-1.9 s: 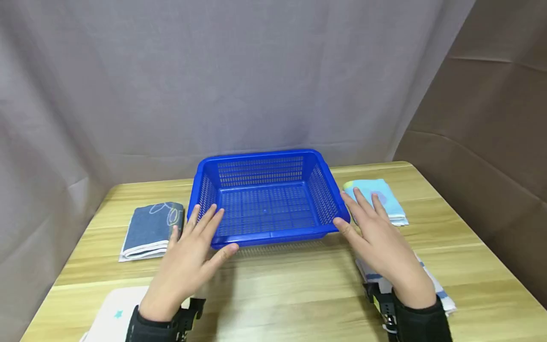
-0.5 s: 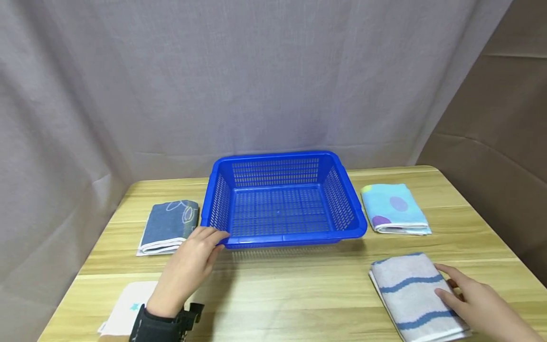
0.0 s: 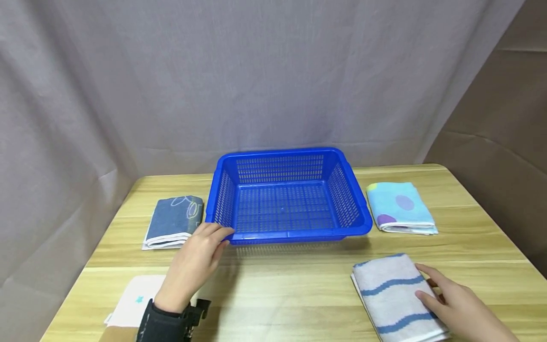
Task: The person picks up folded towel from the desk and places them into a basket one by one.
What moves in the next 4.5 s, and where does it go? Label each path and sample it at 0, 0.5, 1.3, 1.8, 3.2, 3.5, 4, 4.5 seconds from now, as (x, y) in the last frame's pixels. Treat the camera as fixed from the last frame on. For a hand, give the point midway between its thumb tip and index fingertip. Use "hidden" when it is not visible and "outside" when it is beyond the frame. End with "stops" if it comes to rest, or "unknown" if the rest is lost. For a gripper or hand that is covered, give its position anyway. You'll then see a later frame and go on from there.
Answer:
white towel with blue wavy stripes: (397, 297) (371, 298) (331, 304) (313, 306) (302, 307) (302, 307) (296, 307) (295, 305)
left hand: (241, 235) (241, 236) (241, 236) (241, 236) (265, 291) (270, 288) (274, 285) (275, 286)
right hand: (420, 277) (397, 282) (357, 290) (338, 291) (343, 281) (336, 282) (328, 289) (324, 290)

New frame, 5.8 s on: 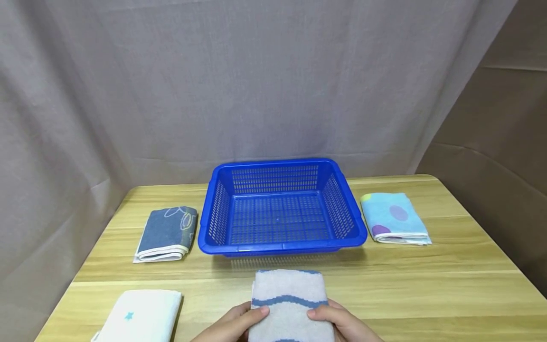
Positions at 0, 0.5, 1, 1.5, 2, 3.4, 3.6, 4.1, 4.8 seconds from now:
white towel with blue wavy stripes: (291, 314) (289, 317) (291, 317) (295, 316) (293, 309) (298, 273) (299, 264) (302, 238) (299, 213)
left hand: (280, 308) (281, 313) (284, 316) (287, 316) (280, 307) (282, 264) (284, 256) (287, 232) (286, 207)
right hand: (309, 306) (308, 309) (312, 308) (317, 305) (317, 294) (323, 252) (325, 245) (328, 223) (323, 202)

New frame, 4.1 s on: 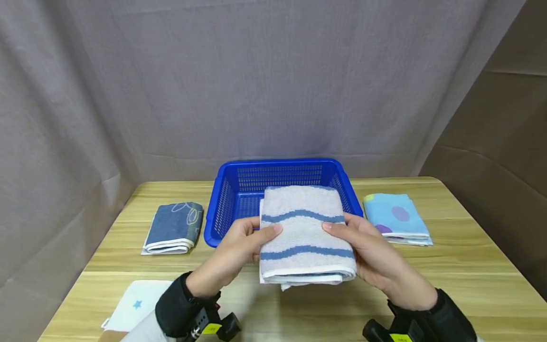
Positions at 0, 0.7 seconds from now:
white towel with blue wavy stripes: (305, 234) (303, 210)
left hand: (291, 228) (291, 204)
right hand: (331, 220) (327, 200)

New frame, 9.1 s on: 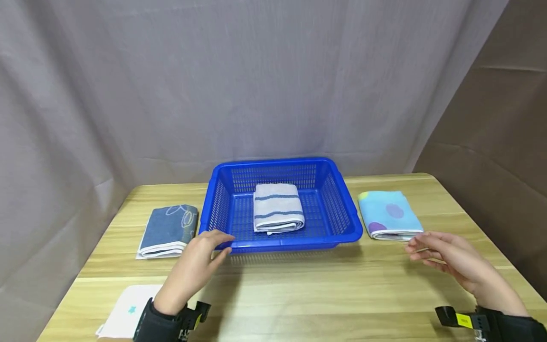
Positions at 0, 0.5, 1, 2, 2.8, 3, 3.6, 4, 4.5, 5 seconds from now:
light blue towel with colored dots: (390, 215) (390, 215) (390, 215) (389, 215) (394, 227) (396, 232) (399, 249) (400, 265) (397, 278) (388, 288)
right hand: (418, 239) (435, 227) (429, 213) (415, 217) (420, 226) (422, 231) (427, 245) (428, 259) (424, 272) (414, 281)

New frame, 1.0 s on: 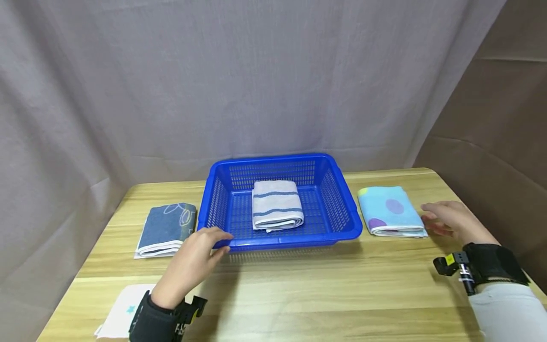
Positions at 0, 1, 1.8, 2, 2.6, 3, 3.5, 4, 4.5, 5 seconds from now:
light blue towel with colored dots: (391, 211) (389, 212) (393, 224) (396, 229) (399, 245) (400, 262) (397, 275) (388, 285) (371, 297) (349, 309)
right hand: (429, 209) (415, 213) (420, 222) (422, 227) (427, 241) (428, 255) (424, 268) (414, 278) (399, 288) (379, 300)

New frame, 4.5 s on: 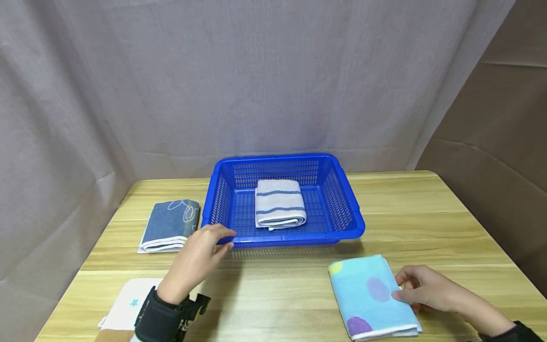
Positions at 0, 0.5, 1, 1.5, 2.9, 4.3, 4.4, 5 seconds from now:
light blue towel with colored dots: (373, 296) (351, 307) (336, 311) (322, 314) (303, 318) (293, 311) (293, 311) (299, 308)
right hand: (400, 288) (380, 300) (365, 300) (352, 294) (344, 293) (329, 297) (328, 301) (319, 295)

